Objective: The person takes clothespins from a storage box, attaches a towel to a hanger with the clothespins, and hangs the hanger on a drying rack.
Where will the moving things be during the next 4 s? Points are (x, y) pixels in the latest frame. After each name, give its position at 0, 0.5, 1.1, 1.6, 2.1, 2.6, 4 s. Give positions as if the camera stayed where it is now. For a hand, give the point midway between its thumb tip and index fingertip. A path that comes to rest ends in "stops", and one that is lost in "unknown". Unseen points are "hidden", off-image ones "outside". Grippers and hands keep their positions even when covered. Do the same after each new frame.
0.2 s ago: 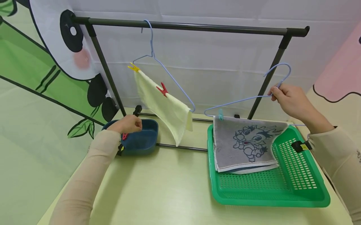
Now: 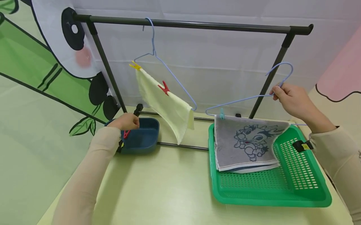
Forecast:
red clothespin: (126, 134) (126, 134) (127, 135) hidden hidden hidden (136, 127)
left hand: (135, 128) (129, 128) (126, 129) (127, 130) (128, 131) (129, 129) (134, 125)

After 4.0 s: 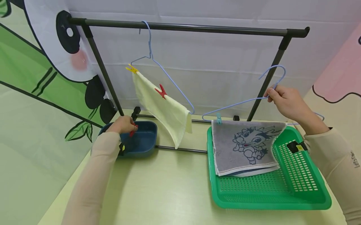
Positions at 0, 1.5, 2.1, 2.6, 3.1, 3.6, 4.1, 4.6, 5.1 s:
red clothespin: (133, 131) (153, 126) (175, 129) (196, 129) (222, 127) (240, 123) (247, 119) (252, 119) (256, 120)
blue wire hanger: (263, 98) (264, 97) (263, 95) (264, 95) (267, 94) (269, 92) (268, 93) (266, 92) (264, 92)
light blue clothespin: (219, 119) (219, 118) (219, 117) (218, 117) (220, 112) (220, 109) (219, 111) (218, 113) (217, 113)
left hand: (131, 128) (153, 125) (173, 130) (193, 129) (219, 130) (237, 126) (244, 122) (249, 120) (252, 121)
right hand: (262, 95) (262, 93) (262, 91) (262, 90) (265, 90) (267, 89) (266, 89) (263, 89) (262, 88)

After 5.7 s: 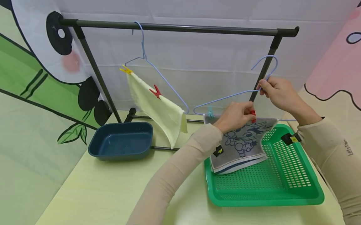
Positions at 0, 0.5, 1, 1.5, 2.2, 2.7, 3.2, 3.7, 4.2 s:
red clothespin: (253, 116) (257, 117) (261, 120) (261, 124) (262, 125) (261, 128) (262, 129) stops
light blue clothespin: (210, 112) (210, 113) (210, 113) (208, 112) (206, 104) (206, 105) (204, 106) stops
left hand: (249, 117) (253, 118) (257, 121) (257, 123) (257, 124) (257, 126) (258, 127) (258, 128) (258, 130)

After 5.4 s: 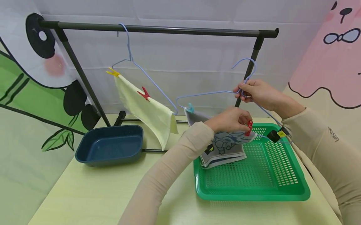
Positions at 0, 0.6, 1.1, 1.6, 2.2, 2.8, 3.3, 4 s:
red clothespin: (249, 128) (249, 127) (250, 125) (253, 120) (253, 115) (252, 107) (249, 99) (234, 90)
blue wire hanger: (235, 92) (234, 93) (233, 94) (234, 93) (233, 89) (232, 79) (231, 65) (217, 51)
grey towel with dragon print: (222, 141) (221, 142) (222, 142) (225, 142) (225, 142) (223, 133) (219, 125) (205, 114)
left hand: (245, 127) (234, 115) (218, 97) (215, 90) (217, 94) (213, 84) (208, 72) (195, 56)
right hand: (231, 89) (230, 90) (230, 90) (231, 89) (229, 85) (233, 79) (236, 72) (234, 66)

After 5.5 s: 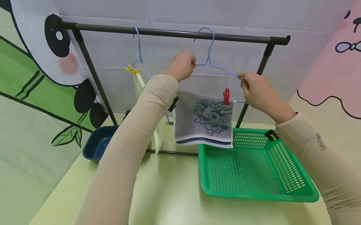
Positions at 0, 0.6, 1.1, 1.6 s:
red clothespin: (227, 96) (223, 99) stops
right hand: (234, 80) (233, 83) (233, 88) (234, 92)

